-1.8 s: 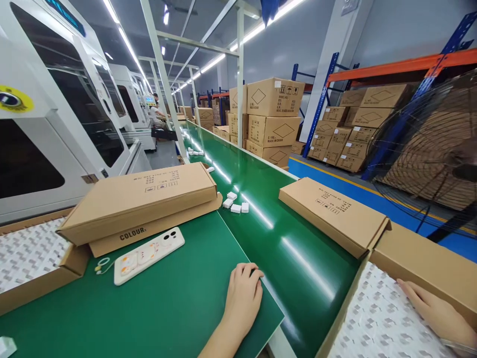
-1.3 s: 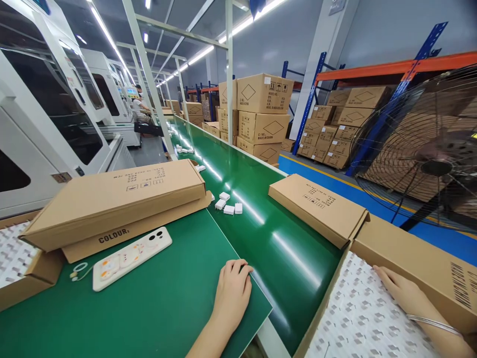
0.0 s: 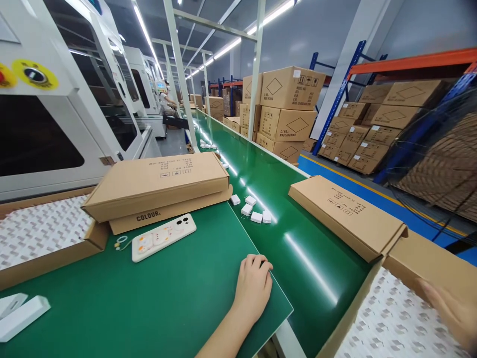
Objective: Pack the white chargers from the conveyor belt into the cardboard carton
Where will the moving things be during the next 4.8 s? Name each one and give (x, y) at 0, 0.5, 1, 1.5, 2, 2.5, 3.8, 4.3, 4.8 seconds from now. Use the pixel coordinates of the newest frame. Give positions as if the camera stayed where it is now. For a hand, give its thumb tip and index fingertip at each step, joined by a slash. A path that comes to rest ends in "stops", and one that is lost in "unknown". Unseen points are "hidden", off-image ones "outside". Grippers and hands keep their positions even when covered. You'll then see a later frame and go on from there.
bunch of three white chargers: (256, 215) (256, 215) (261, 217) (252, 221) (260, 220) (269, 243) outside outside hidden

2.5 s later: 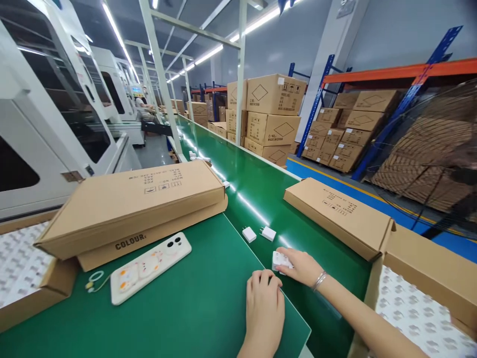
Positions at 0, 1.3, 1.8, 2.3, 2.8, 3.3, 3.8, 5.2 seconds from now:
bunch of three white chargers: (282, 262) outside outside hidden hidden hidden hidden hidden
pair of white chargers: (259, 234) (259, 234) (259, 234) (259, 234) (300, 278) (347, 318) outside hidden
left hand: (273, 287)/(283, 290) (277, 286)/(285, 288) (278, 286)/(285, 288) (278, 287)/(286, 289) (277, 286)/(287, 289) (275, 287)/(283, 280) (275, 289)/(282, 279) (278, 290)/(284, 287)
right hand: (279, 267)/(278, 256) (460, 324)/(428, 333) outside (402, 275)/(390, 271) (297, 273)/(294, 262) (286, 282)/(287, 267) (413, 350)/(378, 331) unknown

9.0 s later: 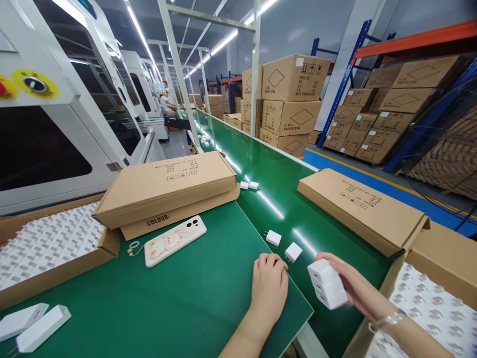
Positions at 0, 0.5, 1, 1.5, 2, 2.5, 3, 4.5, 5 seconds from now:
bunch of three white chargers: (326, 283) (407, 291) (422, 264) hidden hidden hidden hidden hidden hidden
pair of white chargers: (283, 245) (283, 245) (283, 245) (283, 245) (283, 245) (337, 306) (316, 314) hidden hidden
right hand: (327, 261)/(315, 261) (420, 268)/(390, 262) (412, 260)/(410, 251) (417, 247)/(424, 235) (421, 244)/(432, 242) (350, 316)/(332, 308) (319, 303)/(305, 290) unknown

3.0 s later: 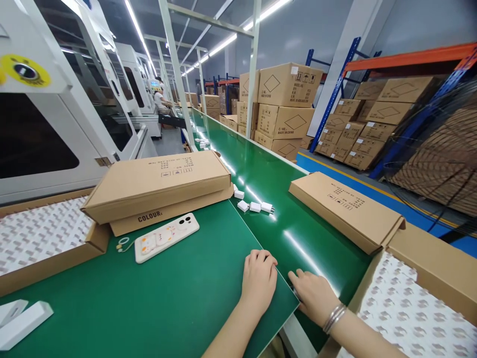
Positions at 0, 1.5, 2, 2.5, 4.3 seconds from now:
bunch of three white chargers: (255, 207) (255, 207) (255, 207) (255, 207) (281, 264)

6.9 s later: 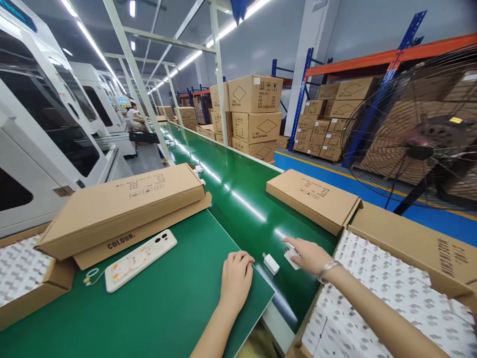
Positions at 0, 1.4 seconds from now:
pair of white chargers: (285, 261) (388, 334)
right hand: (293, 258)/(283, 245) (376, 290)/(364, 299)

